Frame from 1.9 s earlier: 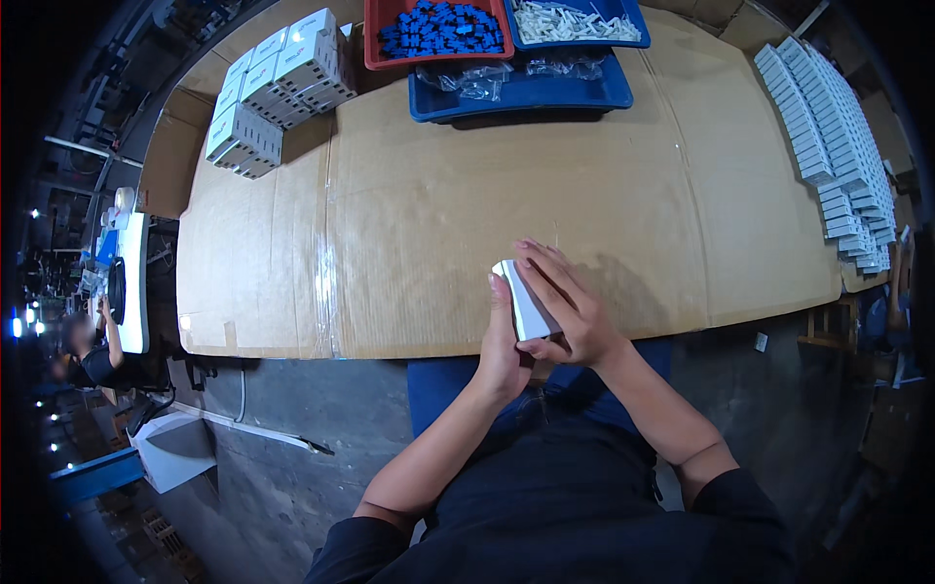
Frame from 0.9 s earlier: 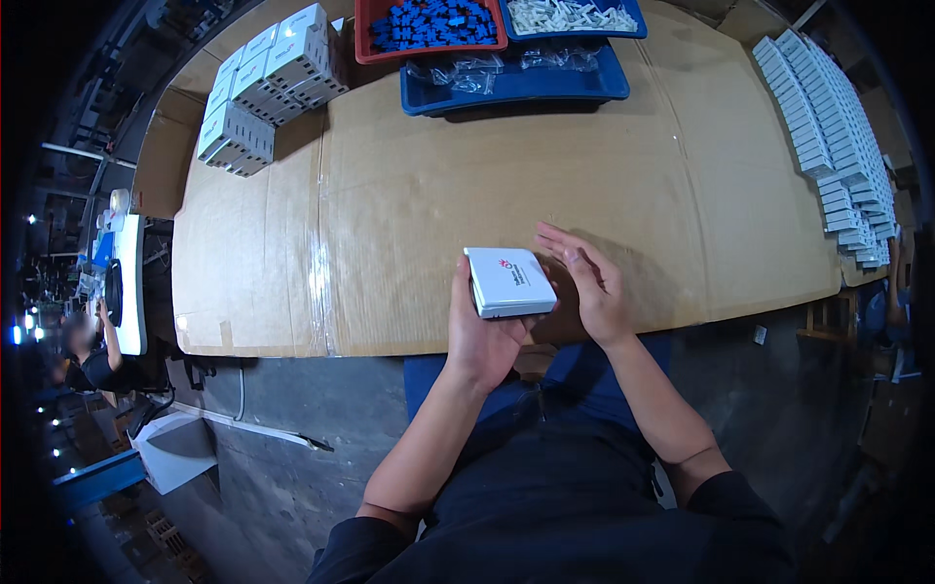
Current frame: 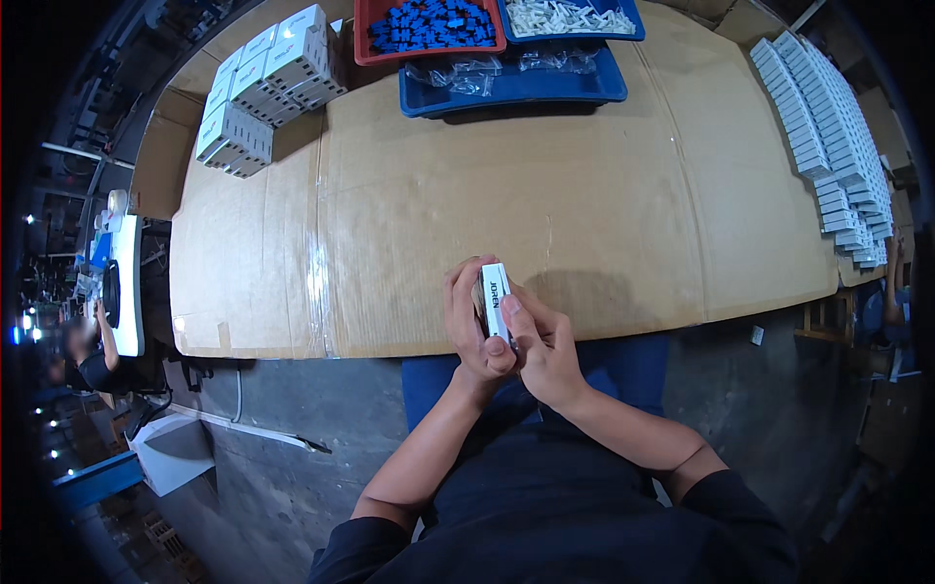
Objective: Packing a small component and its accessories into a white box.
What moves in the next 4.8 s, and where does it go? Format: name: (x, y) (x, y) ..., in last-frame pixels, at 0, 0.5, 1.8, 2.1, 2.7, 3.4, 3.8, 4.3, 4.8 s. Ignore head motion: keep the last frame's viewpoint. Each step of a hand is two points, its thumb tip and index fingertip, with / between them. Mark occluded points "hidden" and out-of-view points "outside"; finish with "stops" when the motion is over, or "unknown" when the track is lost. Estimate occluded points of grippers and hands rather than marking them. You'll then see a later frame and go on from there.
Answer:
white box base: (488, 307) (486, 293) (512, 263) (475, 264) (464, 270) (490, 269) (463, 265) (465, 275) (457, 279)
white box lid: (500, 301) (500, 290) (528, 257) (502, 269) (489, 273) (501, 264) (480, 268) (483, 279) (474, 280)
left hand: (500, 343)/(481, 259) (500, 334)/(476, 251) (533, 286)/(505, 237) (482, 265)/(484, 236) (465, 268)/(505, 264) (484, 278)/(450, 222) (442, 286)/(459, 232) (449, 306)/(461, 240) (446, 304)/(449, 234)
right hand: (506, 305)/(491, 277) (510, 300)/(492, 281) (574, 278)/(522, 231) (529, 309)/(518, 247) (517, 297)/(509, 261) (507, 298)/(508, 253) (487, 325)/(489, 270) (495, 324)/(494, 275) (504, 304)/(492, 265)

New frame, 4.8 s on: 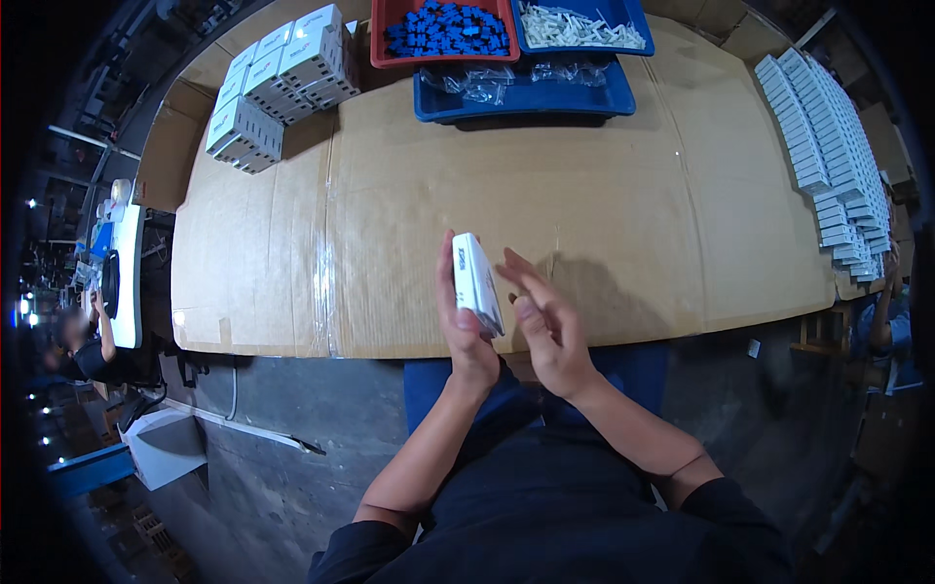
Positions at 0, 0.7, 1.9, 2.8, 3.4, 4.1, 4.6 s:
white box base: (466, 282) (493, 304) (500, 314) (527, 298) (483, 254) (489, 227) (489, 227)
white box lid: (482, 283) (508, 296) (522, 319) (596, 292) (591, 268) (559, 163) (559, 163)
left hand: (456, 306)/(458, 238) (496, 334)/(483, 262) (474, 276)/(537, 271) (479, 265)/(534, 262) (472, 312)/(472, 276) (505, 291)/(483, 244) (491, 283)/(474, 251)
right hand: (511, 308)/(500, 269) (515, 304)/(499, 280) (508, 364)/(507, 274) (569, 304)/(565, 233) (567, 323)/(572, 293) (474, 109)/(491, 100) (503, 91)/(510, 87)

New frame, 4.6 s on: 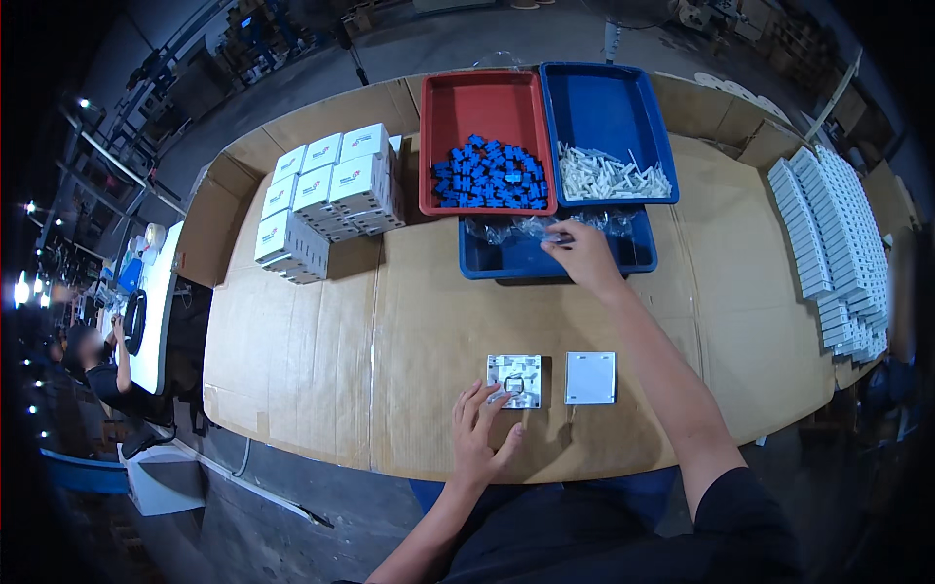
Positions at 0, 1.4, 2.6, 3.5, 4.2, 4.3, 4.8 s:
small clear plastic bag: (557, 237) (545, 344) (532, 365) (547, 379) (554, 420) (558, 439) (565, 434)
left hand: (518, 426)/(507, 398) (552, 374)/(545, 365) (518, 355)/(531, 366) (551, 401)/(549, 364) (552, 402)/(566, 409) (557, 415)/(578, 434) (554, 413)/(586, 430)
right hand: (540, 244)/(546, 236) (562, 357)/(559, 357) (556, 368)/(548, 362) (553, 376)/(556, 365) (626, 274)/(623, 272) (658, 201)/(657, 197) (656, 176)/(653, 169)

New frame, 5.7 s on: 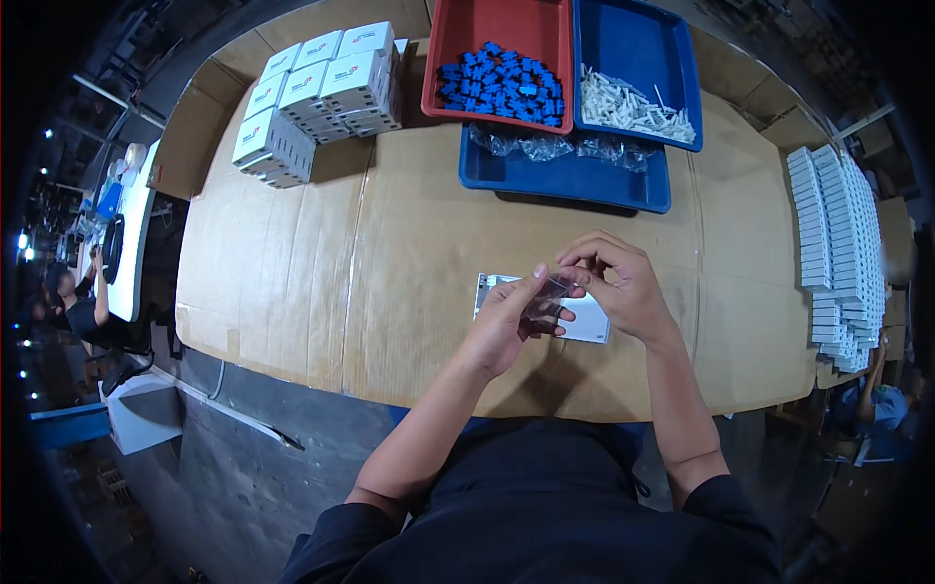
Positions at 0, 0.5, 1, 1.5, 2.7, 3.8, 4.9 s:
small clear plastic bag: (548, 296) (541, 305) (536, 310) (536, 296) (541, 352) (519, 302) (506, 331)
white wall plug: hidden hidden hidden hidden (654, 143) (533, 276) hidden
left hand: (537, 265)/(567, 281) (533, 268)/(557, 289) (533, 275)/(554, 294) (509, 259)/(557, 280) (535, 320)/(563, 345) (494, 274)/(541, 280) (489, 294)/(528, 309)
right hand: (571, 270)/(569, 266) (558, 288)/(542, 290) (542, 306)/(533, 305) (555, 302)/(549, 300) (656, 150)/(654, 142) (545, 278)/(540, 269) (504, 332)/(498, 327)

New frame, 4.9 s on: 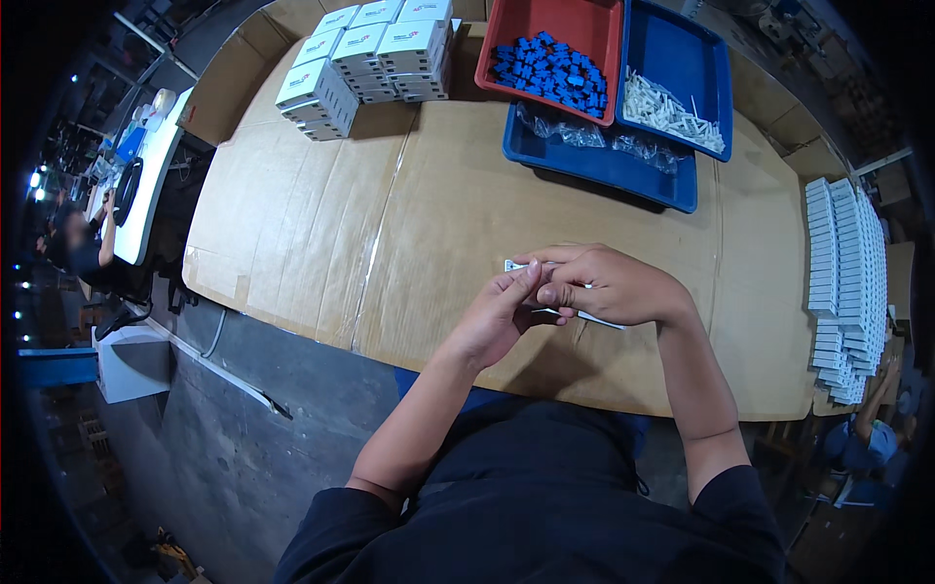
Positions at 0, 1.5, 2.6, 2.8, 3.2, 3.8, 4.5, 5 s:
small clear plastic bag: (539, 296) (562, 350) (558, 251) (556, 255) (568, 273) (575, 283) (564, 296) (552, 279)
small metal screw: hidden hidden hidden (609, 216) (577, 253) hidden hidden hidden
left hand: (527, 259)/(561, 281) (561, 321)/(586, 355) (534, 225)/(580, 230) (534, 226)/(578, 232) (555, 244)/(585, 256) (558, 259)/(581, 270) (551, 268)/(585, 286) (529, 255)/(572, 264)
right hand: (542, 292)/(532, 292) (694, 131)/(691, 127) (676, 162)/(671, 157) (614, 220)/(607, 208) (593, 260)/(584, 249) (584, 281)/(568, 274) (669, 125)/(668, 123) (673, 118)/(676, 118)

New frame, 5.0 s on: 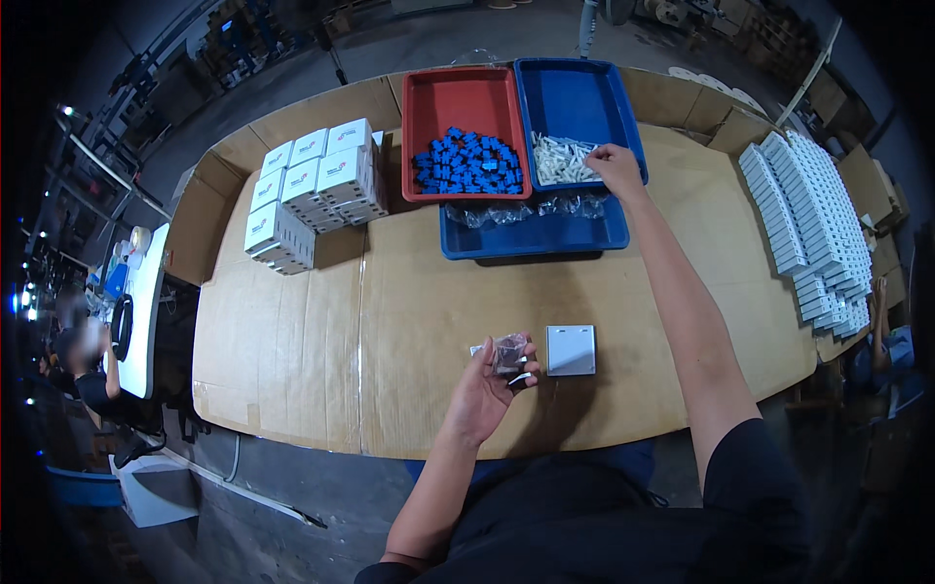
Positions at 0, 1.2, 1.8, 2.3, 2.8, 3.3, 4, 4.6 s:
small clear plastic bag: (508, 353) (527, 365) (523, 363) (544, 385) (543, 390) (536, 379) (516, 368) (516, 376)
thin clear tube: hidden hidden hidden hidden (587, 141) (632, 128) (526, 351) hidden
left hand: (482, 340)/(522, 335) (512, 347)/(535, 349) (507, 343)/(529, 344) (547, 384)/(560, 367) (530, 380)/(557, 376) (511, 360)/(552, 366) (491, 353)/(527, 348) (496, 356)/(526, 353)
right hand: (585, 161)/(589, 160) (538, 358)/(528, 352) (528, 362)/(515, 356) (588, 198)/(584, 193) (605, 145)/(603, 141) (631, 151)/(623, 151) (549, 342)/(546, 331) (530, 377)/(527, 369)

